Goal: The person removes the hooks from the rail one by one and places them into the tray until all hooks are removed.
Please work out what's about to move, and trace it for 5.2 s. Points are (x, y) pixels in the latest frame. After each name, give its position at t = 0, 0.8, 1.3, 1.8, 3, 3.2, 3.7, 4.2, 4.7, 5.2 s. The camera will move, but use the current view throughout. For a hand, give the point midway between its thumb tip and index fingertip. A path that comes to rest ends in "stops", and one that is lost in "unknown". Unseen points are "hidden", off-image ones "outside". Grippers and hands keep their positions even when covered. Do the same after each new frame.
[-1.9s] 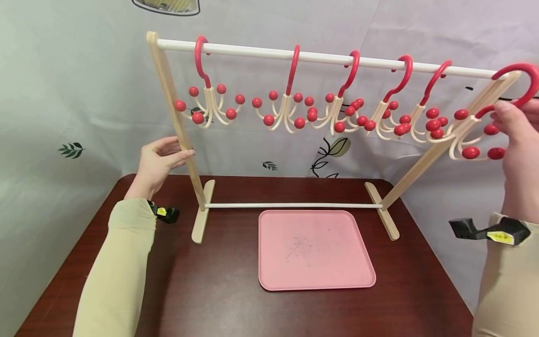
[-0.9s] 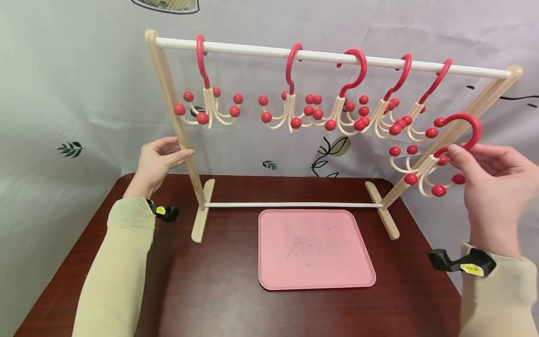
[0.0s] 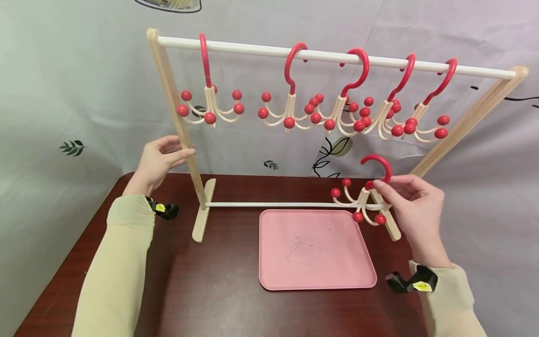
red and cream multi-prong hook: (364, 195) (306, 215) (288, 223) (280, 222) stops
right hand: (381, 182) (313, 208) (293, 214) (285, 213) (321, 194) (332, 190) (366, 178) (415, 156) (440, 119) (445, 90)

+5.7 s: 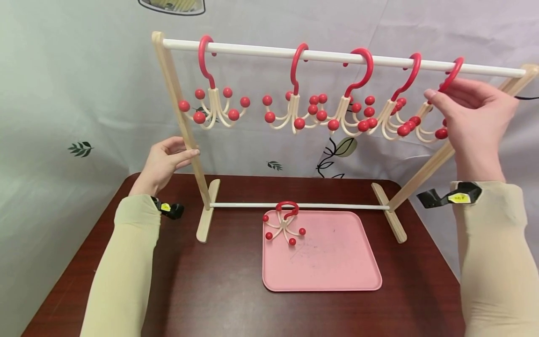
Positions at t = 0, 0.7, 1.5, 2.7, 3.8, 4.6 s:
red and cream multi-prong hook: (426, 109) (425, 109) (438, 102) (465, 113) (411, 163) (373, 180)
right hand: (439, 85) (451, 85) (468, 75) (505, 88) (432, 146) (388, 169)

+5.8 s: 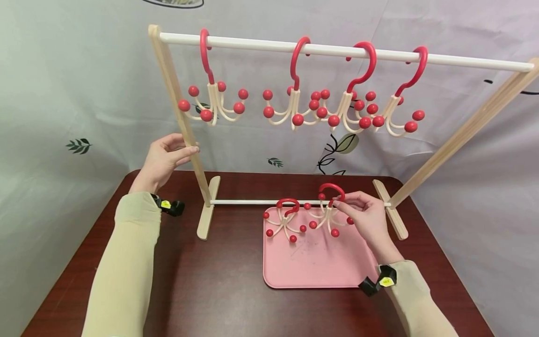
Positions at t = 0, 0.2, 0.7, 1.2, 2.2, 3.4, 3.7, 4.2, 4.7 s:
red and cream multi-prong hook: (328, 211) (324, 214) (319, 220) stops
right hand: (337, 202) (332, 206) (323, 213) (322, 214) (326, 211) (399, 164) (423, 148) (429, 108) (418, 70)

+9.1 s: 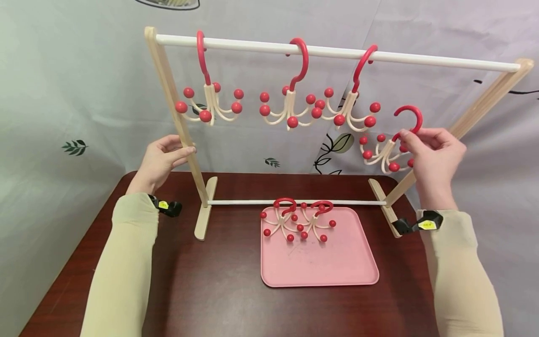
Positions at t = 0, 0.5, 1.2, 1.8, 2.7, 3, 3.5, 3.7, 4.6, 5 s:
red and cream multi-prong hook: (388, 147) (373, 176) (358, 203) (353, 214) (346, 220) stops
right hand: (409, 129) (386, 162) (369, 191) (361, 204) (353, 210) (354, 211) (355, 212) (355, 210) (374, 191) (378, 182)

